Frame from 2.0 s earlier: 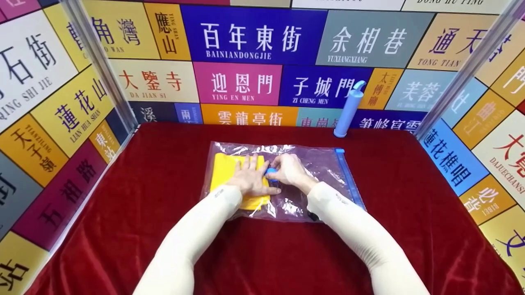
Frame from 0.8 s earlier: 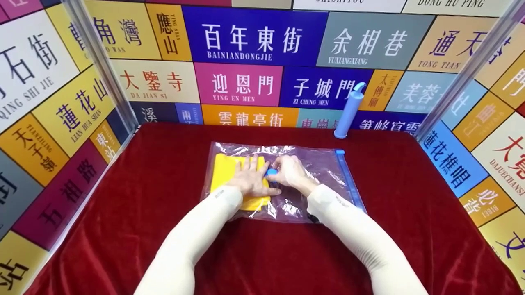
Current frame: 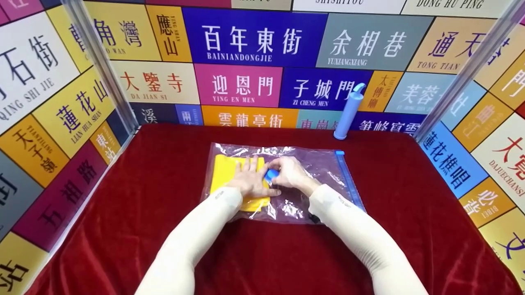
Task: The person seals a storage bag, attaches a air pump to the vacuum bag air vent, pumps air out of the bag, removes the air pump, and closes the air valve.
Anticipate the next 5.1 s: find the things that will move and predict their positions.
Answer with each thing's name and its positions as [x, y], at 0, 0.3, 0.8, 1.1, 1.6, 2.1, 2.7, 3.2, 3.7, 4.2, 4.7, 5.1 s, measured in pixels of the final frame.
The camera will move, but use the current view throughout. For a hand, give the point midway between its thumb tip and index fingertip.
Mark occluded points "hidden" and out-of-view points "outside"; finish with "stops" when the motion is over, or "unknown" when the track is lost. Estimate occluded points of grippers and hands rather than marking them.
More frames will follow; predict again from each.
small round blue valve cap: [272, 174] [271, 173] [271, 173] [272, 174] [274, 172] [280, 170] [284, 169] [290, 165] [300, 162] [309, 161] [318, 162] [325, 162]
right hand: [275, 169] [275, 168] [276, 171] [275, 171] [276, 169] [281, 167] [286, 168] [291, 164] [302, 160] [311, 160] [320, 160] [327, 159]

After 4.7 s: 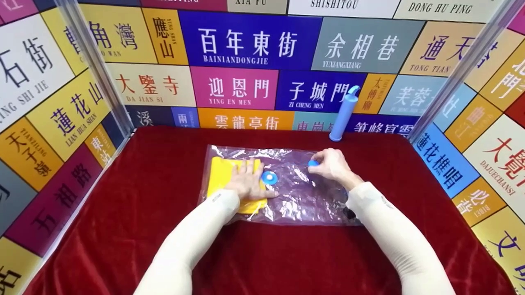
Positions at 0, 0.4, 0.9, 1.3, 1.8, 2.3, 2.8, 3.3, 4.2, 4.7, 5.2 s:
small round blue valve cap: [314, 164] [321, 164] [332, 163] [340, 165] [355, 167] [372, 167] [382, 173] [380, 176] stops
right hand: [316, 162] [323, 161] [333, 161] [342, 162] [356, 165] [373, 165] [384, 170] [383, 174] [383, 168] [379, 154] [367, 137]

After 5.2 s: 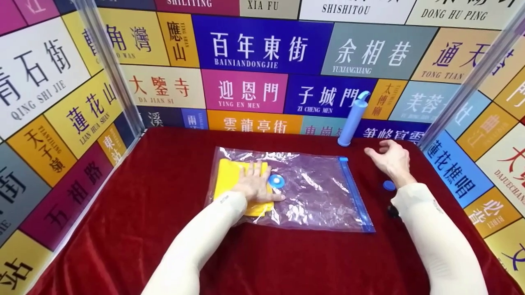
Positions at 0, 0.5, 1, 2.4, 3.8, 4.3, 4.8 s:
blue hand air pump: [353, 120] [353, 120] [353, 120] [353, 120] [360, 127] [362, 129] [354, 132]
right hand: [377, 143] [369, 139] [358, 144] [354, 117] [359, 121] [360, 123] [352, 126]

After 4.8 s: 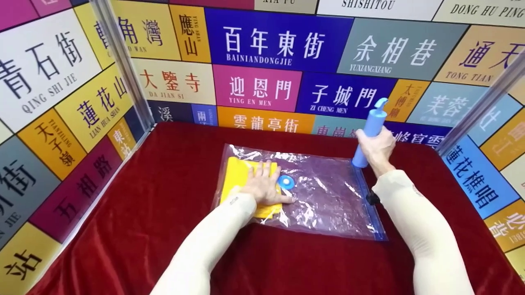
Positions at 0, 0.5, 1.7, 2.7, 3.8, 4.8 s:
blue hand air pump: [370, 135] [365, 139] [323, 158] [303, 159] [292, 157] [292, 159]
right hand: [368, 129] [362, 133] [323, 152] [305, 153] [294, 153] [293, 155]

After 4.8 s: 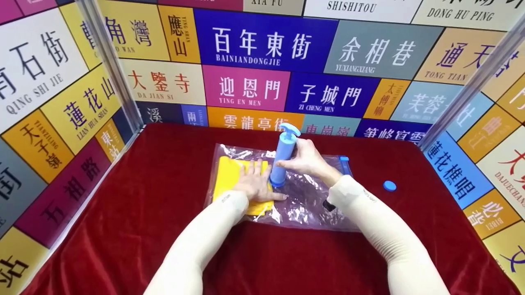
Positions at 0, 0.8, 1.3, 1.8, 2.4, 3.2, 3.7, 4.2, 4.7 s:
left hand: [283, 176] [289, 164] [290, 161] [289, 163] [292, 160] [289, 158] [289, 161] [289, 160] [285, 162]
right hand: [284, 153] [283, 150] [284, 143] [285, 143] [287, 143] [284, 139] [287, 145] [287, 141] [287, 139]

